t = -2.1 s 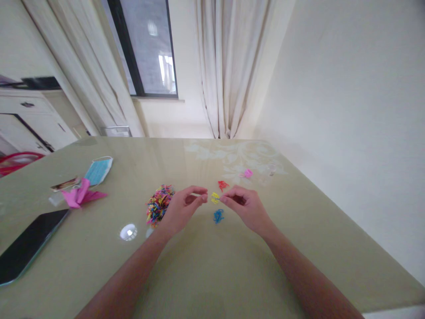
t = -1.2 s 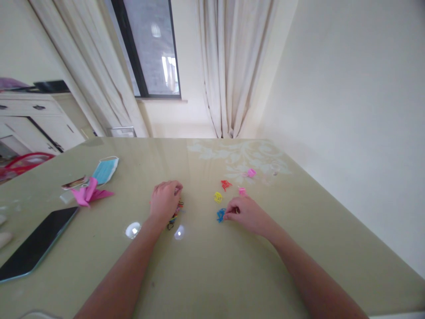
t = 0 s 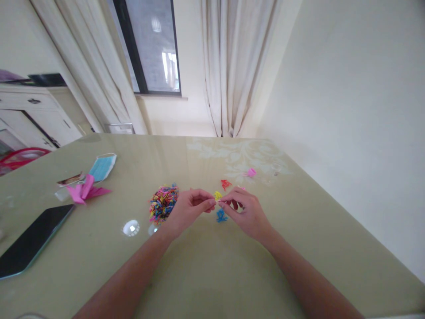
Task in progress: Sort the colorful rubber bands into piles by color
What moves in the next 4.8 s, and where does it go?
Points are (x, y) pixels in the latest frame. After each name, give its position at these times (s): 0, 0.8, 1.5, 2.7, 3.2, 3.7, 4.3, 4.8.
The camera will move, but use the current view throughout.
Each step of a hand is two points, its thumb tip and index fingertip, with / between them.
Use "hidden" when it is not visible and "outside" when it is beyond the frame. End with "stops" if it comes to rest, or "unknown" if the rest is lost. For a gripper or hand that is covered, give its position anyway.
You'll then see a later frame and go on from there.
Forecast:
pink rubber band: (218, 203) (243, 194) hidden hidden hidden hidden hidden hidden
red rubber band: hidden hidden (216, 205) (230, 184) hidden hidden hidden hidden
red rubber band: hidden hidden hidden hidden (205, 192) (214, 199) (221, 202) (225, 193)
left hand: (216, 199)/(215, 201) (189, 193)/(189, 197) (218, 204)/(217, 208) (181, 187)/(185, 185) (205, 191)/(203, 192) (215, 201)/(213, 199) (182, 194)/(182, 193) (181, 191)/(182, 193)
right hand: (220, 201)/(220, 204) (245, 194)/(246, 199) (216, 205)/(217, 208) (235, 182)/(234, 188) (228, 183)/(226, 187) (217, 198)/(215, 200) (229, 205)/(223, 203) (233, 195)/(227, 192)

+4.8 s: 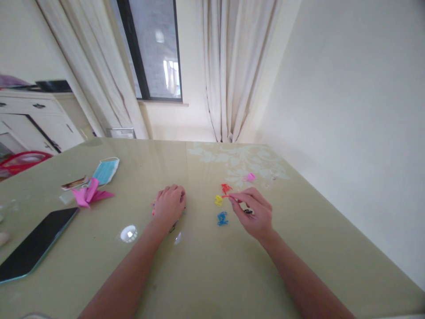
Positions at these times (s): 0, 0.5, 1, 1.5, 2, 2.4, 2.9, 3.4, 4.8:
red rubber band: (226, 197) (228, 186) hidden hidden hidden hidden hidden hidden hidden
blue rubber band: hidden hidden hidden (210, 201) (214, 201) (225, 196) (222, 216) hidden hidden
black rubber band: hidden hidden hidden hidden hidden hidden hidden (205, 198) (243, 206)
right hand: (233, 199)/(228, 196) (232, 185)/(230, 188) (231, 190)/(228, 193) (214, 203)/(213, 200) (219, 201)/(218, 204) (229, 194)/(229, 199) (223, 215)/(225, 220) (218, 213)/(224, 215) (245, 204)/(249, 209)

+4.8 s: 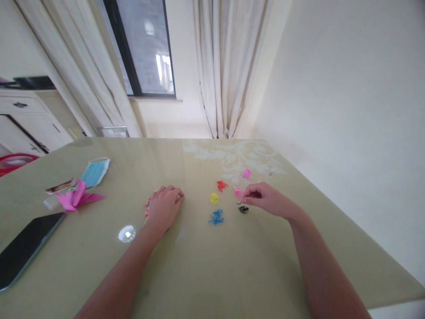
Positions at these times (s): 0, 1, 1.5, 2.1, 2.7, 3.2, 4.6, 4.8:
blue rubber band: hidden (211, 205) (221, 197) (217, 217) hidden hidden hidden hidden
red rubber band: hidden hidden hidden hidden (203, 199) (216, 200) (221, 184) hidden
blue rubber band: hidden hidden hidden hidden hidden hidden (192, 193) (201, 196)
left hand: (181, 197)/(182, 200) (211, 205)/(210, 205) (194, 196)/(195, 197) (181, 197)/(182, 201) (202, 197)/(203, 197) (202, 198)/(203, 198) (191, 188)/(192, 191) (202, 192)/(200, 194)
right hand: (241, 201)/(245, 206) (211, 203)/(213, 206) (223, 196)/(224, 200) (221, 218)/(222, 224) (217, 214)/(223, 217) (218, 198)/(219, 204) (223, 184)/(220, 186) (209, 199)/(211, 196)

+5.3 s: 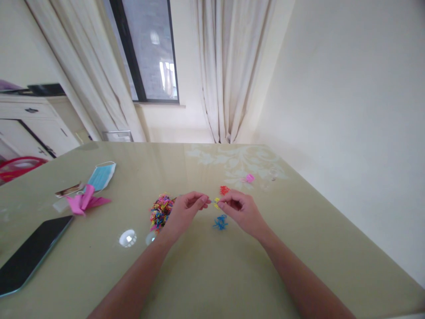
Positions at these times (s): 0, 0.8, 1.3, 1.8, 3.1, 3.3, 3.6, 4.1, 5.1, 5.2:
blue rubber band: (215, 203) (222, 217) hidden hidden hidden hidden hidden hidden hidden hidden
blue rubber band: hidden hidden (212, 204) (232, 202) (216, 222) hidden hidden hidden hidden hidden
red rubber band: hidden hidden hidden hidden (209, 208) (213, 206) (223, 193) hidden hidden hidden
left hand: (206, 197)/(207, 200) (184, 194)/(187, 195) (213, 203)/(211, 204) (196, 200)/(196, 202) (208, 204)/(206, 203) (212, 205)/(209, 202) (221, 195)/(221, 194) (189, 194)/(189, 191) (189, 196)/(187, 196) (190, 196)/(187, 196)
right hand: (218, 203)/(219, 207) (223, 214)/(227, 220) (217, 212)/(221, 212) (235, 201)/(234, 205) (215, 219)/(224, 220) (214, 227)/(223, 226) (209, 237)/(216, 234) (208, 229)/(216, 228) (215, 216)/(223, 225) (215, 216)/(224, 225)

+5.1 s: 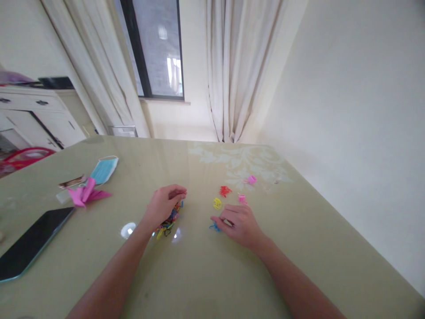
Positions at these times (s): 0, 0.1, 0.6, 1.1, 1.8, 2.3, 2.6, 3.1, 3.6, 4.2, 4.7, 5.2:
red rubber band: hidden hidden (188, 194) (197, 197) (225, 188) hidden hidden hidden hidden hidden hidden hidden
red rubber band: hidden hidden hidden hidden hidden hidden hidden hidden (221, 199) (225, 193) (224, 191) hidden
left hand: (189, 194)/(186, 194) (189, 195)/(186, 194) (192, 195)/(187, 196) (198, 198)/(198, 199) (222, 187)/(223, 188) (196, 190)/(198, 188) (185, 200)/(181, 202) (209, 197)/(207, 198) (212, 200)/(210, 201) (192, 193)/(192, 196) (193, 193)/(193, 198) (183, 198)/(182, 199)
right hand: (213, 216)/(222, 226) (213, 216)/(222, 226) (216, 211)/(225, 222) (233, 191)/(239, 207) (243, 183)/(243, 198) (241, 185)/(245, 202) (238, 187)/(241, 204) (226, 197)/(226, 204) (224, 198)/(222, 201) (228, 194)/(225, 195) (227, 193)/(224, 194) (245, 186)/(244, 186)

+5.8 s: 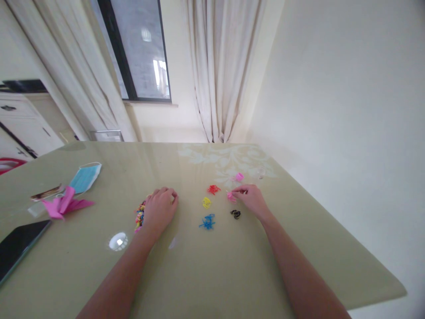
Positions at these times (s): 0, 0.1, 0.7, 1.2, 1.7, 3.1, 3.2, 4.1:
blue rubber band: hidden hidden (207, 203) (222, 196) (208, 214) hidden hidden hidden
black rubber band: hidden hidden hidden hidden hidden (206, 202) (207, 199) (236, 209)
left hand: (176, 195)/(176, 199) (182, 191)/(182, 194) (208, 205)/(207, 204) (175, 196)/(173, 194) (170, 197)/(175, 199) (206, 201)/(204, 200) (205, 200)/(204, 197) (174, 195)/(175, 196)
right hand: (234, 191)/(233, 192) (234, 191)/(232, 190) (210, 201)/(209, 203) (225, 192)/(227, 198) (208, 214)/(210, 214) (208, 204)/(207, 203) (211, 202)/(210, 203) (236, 205)/(241, 209)

